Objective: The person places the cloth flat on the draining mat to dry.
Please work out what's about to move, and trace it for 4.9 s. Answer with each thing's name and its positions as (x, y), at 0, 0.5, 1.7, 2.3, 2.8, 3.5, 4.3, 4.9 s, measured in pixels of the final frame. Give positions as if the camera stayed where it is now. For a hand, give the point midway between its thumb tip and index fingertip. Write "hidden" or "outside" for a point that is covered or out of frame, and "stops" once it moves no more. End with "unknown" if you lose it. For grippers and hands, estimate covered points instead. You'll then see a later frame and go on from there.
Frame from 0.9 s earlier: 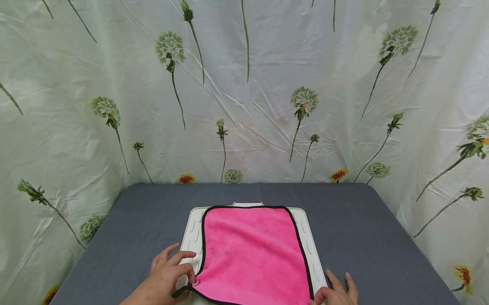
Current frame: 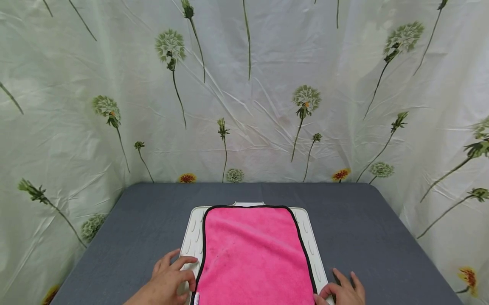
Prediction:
left hand: (187, 297) (191, 277) (200, 254) (200, 244) (200, 241) (200, 241) (198, 240) (196, 238)
right hand: (317, 302) (315, 281) (306, 256) (302, 248) (300, 242) (297, 231) stops

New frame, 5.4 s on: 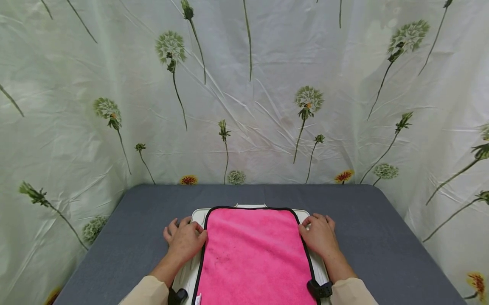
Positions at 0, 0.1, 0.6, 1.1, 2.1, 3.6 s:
left hand: (199, 237) (200, 235) (202, 225) stops
right hand: (302, 230) (300, 227) (294, 219) (294, 219) (297, 216) (297, 216)

